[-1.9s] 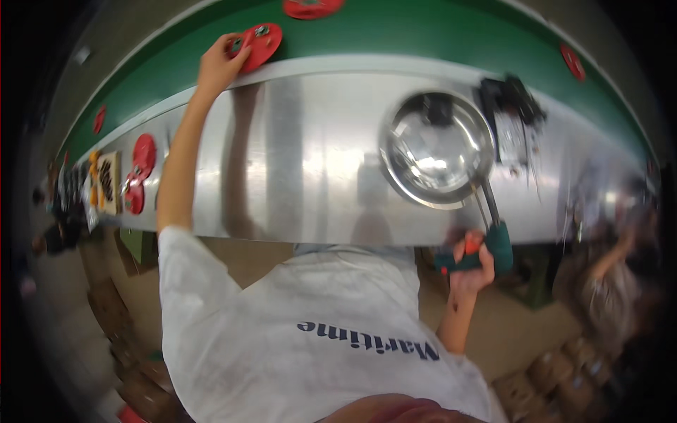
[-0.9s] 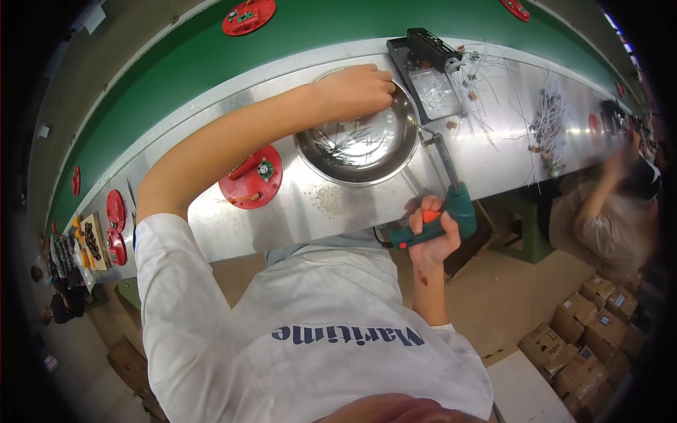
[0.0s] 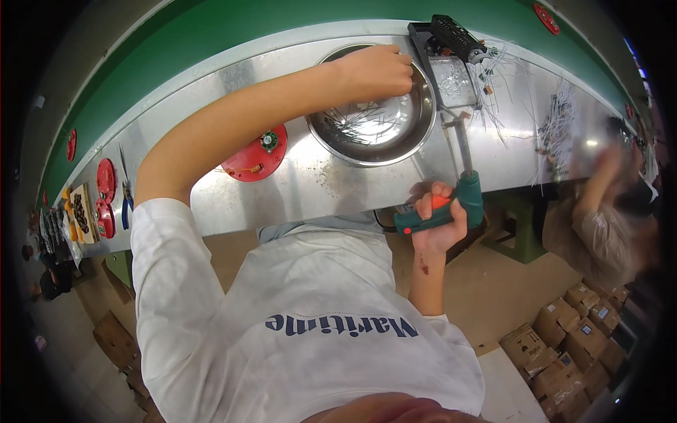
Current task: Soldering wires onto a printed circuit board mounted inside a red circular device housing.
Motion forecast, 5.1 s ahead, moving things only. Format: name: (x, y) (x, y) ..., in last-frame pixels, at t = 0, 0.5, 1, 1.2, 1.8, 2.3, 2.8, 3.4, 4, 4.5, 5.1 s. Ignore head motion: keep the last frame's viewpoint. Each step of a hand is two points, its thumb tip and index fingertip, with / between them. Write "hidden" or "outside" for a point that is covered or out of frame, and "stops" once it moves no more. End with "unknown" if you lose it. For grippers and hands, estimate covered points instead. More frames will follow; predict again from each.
green soldering gun: (467, 199) (457, 196) (361, 171) (370, 166) (334, 166) (308, 172) (313, 167) (306, 172) (347, 188) (378, 197) (385, 200)
red round housing with circuit board: (256, 152) (256, 152) (256, 152) (256, 152) (256, 152) (256, 152) (256, 152) (256, 152) (258, 188) stops
left hand: (381, 85)/(388, 83) (337, 186)/(346, 174) (306, 221)/(305, 213) (289, 207)/(283, 198) (265, 197)/(266, 192) (270, 225)/(273, 221) (277, 220)/(276, 211) (277, 221)/(275, 214) (262, 196)/(259, 193) stops
right hand: (458, 203)/(444, 192) (439, 200)/(427, 188) (323, 204)/(327, 174) (330, 195)/(338, 167) (303, 203)/(308, 168) (283, 212)/(281, 182) (285, 205)/(288, 175) (283, 203)/(283, 182) (324, 205)/(326, 193) (353, 220)/(353, 212) (359, 216)/(358, 215)

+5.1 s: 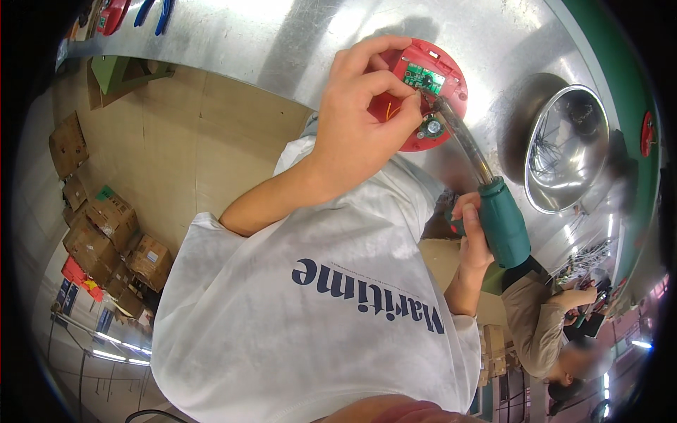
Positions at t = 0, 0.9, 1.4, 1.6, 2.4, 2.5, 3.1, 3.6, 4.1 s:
green soldering gun: (501, 220) (532, 270) (531, 256) (530, 255) (522, 252) (523, 255) (525, 256) (526, 256) (531, 262)
red round housing with circuit board: (420, 94) (427, 98) (437, 121) (487, 8) hidden hidden hidden hidden hidden
red round housing with circuit board: hidden hidden hidden hidden (460, 28) (486, 48) (450, 37) stops
left hand: (410, 100)/(409, 97) (407, 95)/(402, 95) (395, 100)/(423, 63) outside (415, 13)/outside (430, 50)/(487, 23) (520, 128)/(529, 130) (539, 158)/(551, 158) (520, 210)/(540, 204)
right hand: (467, 206)/(465, 202) (523, 268)/(527, 247) (523, 255)/(524, 237) (524, 251)/(524, 235) (516, 252)/(515, 234) (516, 253)/(516, 235) (518, 254)/(518, 237) (519, 254)/(519, 236) (516, 247)/(523, 232)

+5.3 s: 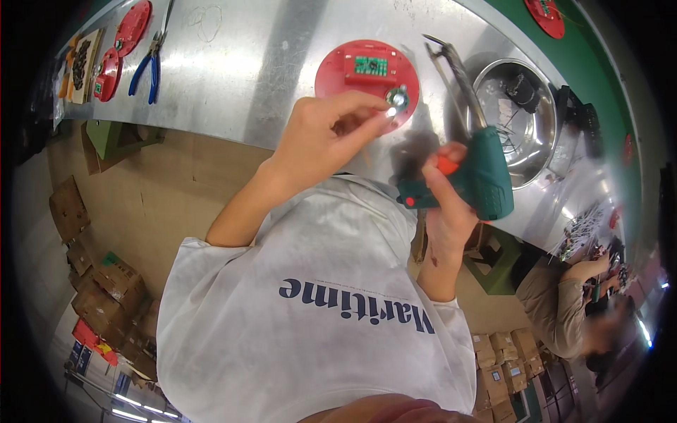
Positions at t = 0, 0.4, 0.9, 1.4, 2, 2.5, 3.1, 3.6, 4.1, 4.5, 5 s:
green soldering gun: (486, 171) (448, 142) (448, 138) (448, 143) (471, 202) (472, 201) (490, 217) (523, 245) (523, 245) (549, 293) (546, 259)
red round housing with circuit board: (367, 80) (367, 80) (367, 80) (367, 80) (361, 113) (362, 113) (363, 114) (359, 114) (371, 90) hidden hidden
left hand: (381, 119)/(383, 111) (367, 164)/(375, 155) (369, 162)/(373, 154) (366, 157)/(373, 148) (358, 121)/(358, 116) (358, 120)/(357, 116) (356, 118)/(354, 116) (349, 118)/(347, 115) (357, 76)/(371, 40) (435, 83)/(465, 46) (460, 131)/(477, 123)
right hand: (428, 176)/(459, 147) (391, 152)/(409, 131) (397, 153)/(409, 129) (399, 152)/(408, 133) (437, 207)/(435, 191) (438, 201)/(437, 186) (464, 221)/(466, 190) (511, 244)/(510, 226) (514, 244)/(510, 229) (543, 263)/(542, 250) (540, 239)/(537, 227)

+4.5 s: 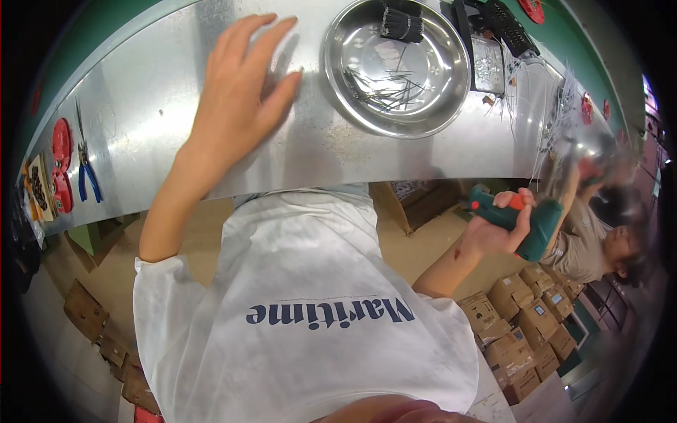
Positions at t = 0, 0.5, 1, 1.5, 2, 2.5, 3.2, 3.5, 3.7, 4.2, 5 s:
green soldering gun: (537, 225) (520, 189) (483, 178) (482, 179) (449, 159) (457, 152) (476, 173) (457, 160) (444, 170) (400, 153) (364, 145)
red round housing with circuit board: hidden hidden hidden hidden hidden hidden hidden (213, 109) (253, 152) (266, 139) (266, 139)
left hand: (288, 72)/(294, 21) (337, 104)/(348, 87) (397, 67)/(393, 59) (391, 61)/(391, 55) (367, 178)/(373, 170) (168, 40)/(158, 34) unknown
right hand: (517, 196)/(511, 182) (504, 170)/(495, 159) (476, 175)/(464, 162) (473, 175)/(460, 162) (393, 164)/(410, 140) (407, 155)/(424, 130) (433, 171)/(452, 152) (405, 167)/(424, 143) (386, 182)/(408, 149) (347, 180)/(362, 146) (307, 174)/(318, 141)

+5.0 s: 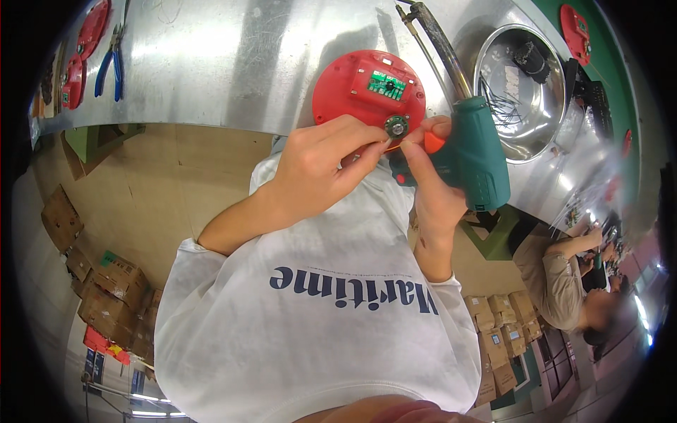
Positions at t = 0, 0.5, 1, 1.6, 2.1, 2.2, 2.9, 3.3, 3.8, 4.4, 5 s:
green soldering gun: (476, 151) (475, 141) (472, 135) (476, 136) (487, 190) (485, 194) (481, 204) (492, 206) (525, 224) (520, 216) (519, 217)
red round housing with circuit board: (369, 95) (369, 95) (369, 95) (369, 95) (379, 102) (379, 102) (384, 101) (383, 101) (380, 103) (388, 54) hidden
left hand: (373, 145)/(380, 137) (386, 156)/(395, 142) (385, 155)/(392, 148) (389, 151)/(397, 141) (375, 110)/(376, 105) (375, 109)/(375, 105) (374, 106)/(373, 105) (374, 105)/(372, 105) (370, 103)/(364, 104) (372, 57)/(398, 23) (472, 93)/(478, 96)
right hand: (403, 151)/(434, 126) (406, 148)/(433, 121) (416, 143)/(432, 118) (411, 144)/(435, 118) (451, 190)/(451, 177) (449, 194)/(448, 183) (446, 200)/(447, 181) (467, 212)/(466, 180) (513, 222)/(510, 202) (511, 216)/(505, 199) (508, 214)/(503, 198)

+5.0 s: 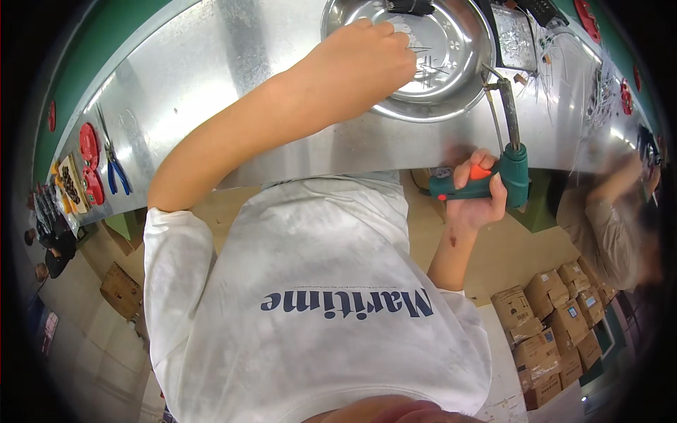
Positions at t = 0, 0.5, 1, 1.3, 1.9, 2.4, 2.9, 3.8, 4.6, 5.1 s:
green soldering gun: (511, 177) (510, 178) (499, 170) (449, 144) (449, 126) (483, 118) (481, 135) (419, 141) (368, 112) (360, 107)
red round housing with circuit board: (52, 115) (52, 115) (52, 115) (52, 115) (60, 99) (62, 95) (81, 52) (273, 121) stops
left hand: (378, 72)/(383, 70) (392, 77)/(396, 76) (373, 140)/(374, 133) (341, 165)/(342, 161) (132, 69)/(129, 64) (70, 90)/(59, 100) (84, 55)/(83, 56) (303, 165)/(304, 149) (304, 170)/(302, 159) (306, 169)/(302, 158)
right hand: (497, 178)/(484, 161) (497, 179)/(484, 162) (468, 169)/(464, 150) (387, 161)/(405, 131) (393, 141)/(412, 108) (429, 145)/(449, 108) (428, 146)/(449, 126) (361, 172)/(375, 137) (319, 153)/(330, 120) (322, 145)/(324, 119)

